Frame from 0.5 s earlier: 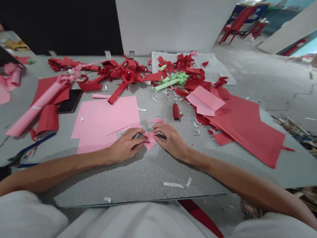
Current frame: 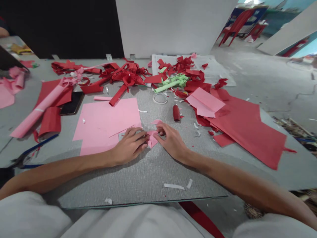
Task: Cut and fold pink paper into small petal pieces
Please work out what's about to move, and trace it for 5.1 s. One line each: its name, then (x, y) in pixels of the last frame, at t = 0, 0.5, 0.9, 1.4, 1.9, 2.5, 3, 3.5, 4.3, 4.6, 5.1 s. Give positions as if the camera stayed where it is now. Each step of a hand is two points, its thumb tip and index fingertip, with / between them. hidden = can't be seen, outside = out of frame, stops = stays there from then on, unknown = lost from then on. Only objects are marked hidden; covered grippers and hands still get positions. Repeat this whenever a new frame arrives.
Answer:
small pink paper square: (152, 139) (148, 139) (146, 137) (146, 136) (144, 137) (145, 138) stops
left hand: (144, 144)/(150, 139) (145, 143)/(145, 141) (142, 138)/(142, 139) (142, 137)/(143, 137) (139, 137)/(141, 131) (140, 138)/(144, 137) (140, 138)/(146, 136) (141, 137)/(146, 136) (140, 139)/(143, 138) (140, 138)/(143, 139) (137, 140)/(144, 136)
right hand: (154, 132)/(153, 129) (151, 136)/(145, 137) (149, 134)/(143, 134) (148, 133)/(143, 134) (148, 135)/(142, 138) (147, 136)/(140, 138) (146, 136)/(140, 138) (147, 137)/(140, 138) (147, 137)/(141, 138) (148, 137)/(141, 138) (148, 139)/(143, 137)

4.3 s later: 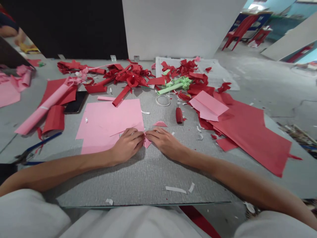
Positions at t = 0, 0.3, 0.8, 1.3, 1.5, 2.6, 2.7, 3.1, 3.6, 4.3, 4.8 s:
right hand: (150, 139)/(143, 139) (150, 138)/(143, 139) (150, 141)/(145, 139) (150, 138)/(144, 136) (150, 138)/(145, 137) (149, 139)/(144, 136) (149, 139)/(144, 136) (149, 140)/(148, 140) (150, 141)/(152, 145) (150, 142)/(148, 143) (149, 140)/(148, 141)

